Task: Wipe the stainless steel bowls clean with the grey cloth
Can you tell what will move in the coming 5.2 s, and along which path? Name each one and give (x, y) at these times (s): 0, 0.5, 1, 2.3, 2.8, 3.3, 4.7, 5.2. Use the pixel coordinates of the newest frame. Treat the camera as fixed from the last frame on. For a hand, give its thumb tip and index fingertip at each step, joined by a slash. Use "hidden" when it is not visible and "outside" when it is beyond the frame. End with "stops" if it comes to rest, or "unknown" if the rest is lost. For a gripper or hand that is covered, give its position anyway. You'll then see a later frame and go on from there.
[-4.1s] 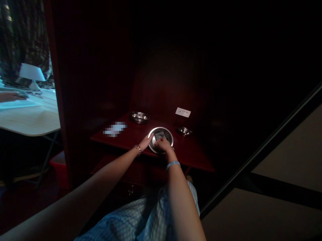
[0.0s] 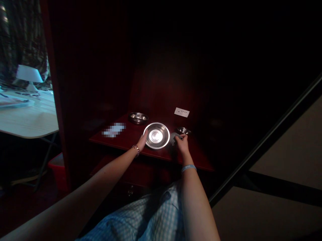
large stainless steel bowl: (156, 136) (157, 136) (158, 139) (160, 137) (160, 133) (160, 136) (164, 132) (162, 136)
grey cloth: (176, 139) (175, 138) (163, 141) hidden hidden (168, 139) (173, 135) (172, 138)
left hand: (147, 128)/(150, 129) (147, 128)/(149, 129) (149, 130)/(152, 130) (151, 130)/(155, 131) (159, 140)/(159, 138) unknown
right hand: (177, 136)/(179, 135) (174, 135)/(174, 134) (169, 134)/(166, 133) unknown

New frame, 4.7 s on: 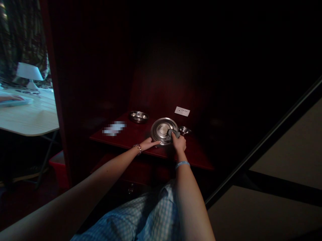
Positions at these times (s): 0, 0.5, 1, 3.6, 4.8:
large stainless steel bowl: (164, 131) (162, 134) (162, 135) (159, 137) (160, 137)
grey cloth: (174, 134) (172, 136) (174, 134) (157, 140) (155, 140)
left hand: (161, 142)/(161, 139) (157, 141)/(159, 141) (157, 138)/(158, 137) (151, 129)/(154, 132) (152, 129)/(155, 131)
right hand: (172, 132)/(174, 136) (169, 135)/(174, 139) (172, 133)/(176, 135) (154, 143)/(155, 139) (156, 143)/(155, 137)

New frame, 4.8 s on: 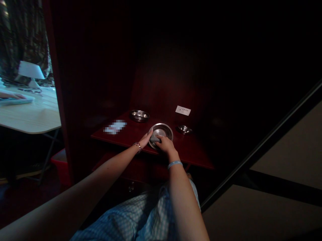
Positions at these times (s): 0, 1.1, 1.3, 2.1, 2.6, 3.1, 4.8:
grey cloth: (156, 139) (175, 126) (177, 126) (176, 129) (175, 129) (171, 130) (167, 148)
right hand: (157, 141)/(156, 136) (176, 126)/(178, 126) (178, 127)/(179, 128) (177, 129)/(176, 131) (178, 130)/(176, 130) (173, 130)/(174, 127) (160, 140)/(163, 143)

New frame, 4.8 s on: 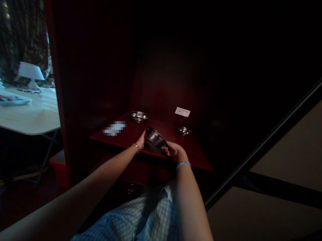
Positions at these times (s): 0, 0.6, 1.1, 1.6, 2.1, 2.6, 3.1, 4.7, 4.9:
large stainless steel bowl: (156, 141) (151, 139) (150, 134) (156, 139) (153, 136) (151, 136) (153, 138) stops
grey cloth: (166, 149) (168, 135) (170, 124) (172, 131) (175, 127) (172, 124) (159, 134) (163, 138) (161, 144)
left hand: (148, 126)/(155, 130) (139, 128)/(148, 129) (137, 126)/(146, 126) (149, 127)/(154, 129) (143, 127)/(147, 128) (142, 128)/(147, 129) (145, 128)/(149, 131) (147, 127)/(150, 134) (146, 127)/(149, 134)

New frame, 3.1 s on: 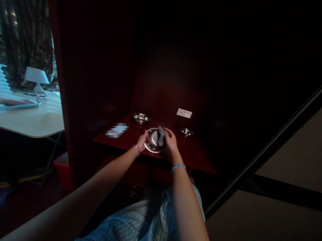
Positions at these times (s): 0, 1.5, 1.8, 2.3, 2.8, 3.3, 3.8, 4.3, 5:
grey cloth: (162, 136) (166, 140) (163, 146) (162, 147) (166, 129) (155, 132) (158, 132) (165, 137) (165, 136)
right hand: (166, 134)/(164, 129) (165, 135)/(168, 141) (163, 139)/(166, 145) (163, 142)/(164, 144) (173, 131)/(169, 128) (155, 138)/(153, 131) (156, 136)/(155, 130) (164, 137)/(169, 133) (164, 137)/(168, 132)

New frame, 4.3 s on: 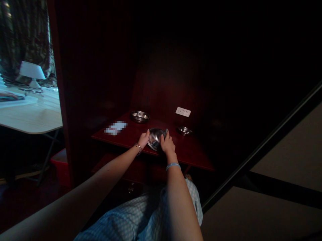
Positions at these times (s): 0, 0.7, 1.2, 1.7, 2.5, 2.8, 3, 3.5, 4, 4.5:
grey cloth: (164, 135) (164, 134) (161, 131) (158, 132) (157, 132) (159, 133) (162, 133) (170, 142) (175, 141) (177, 133)
right hand: (162, 135)/(168, 131) (163, 135)/(167, 130) (158, 134)/(163, 126) (156, 135)/(159, 127) (158, 134)/(154, 128) (157, 133)/(154, 133) (159, 135)/(156, 138) (169, 137)/(168, 139) (184, 137)/(180, 134) (181, 132)/(180, 129)

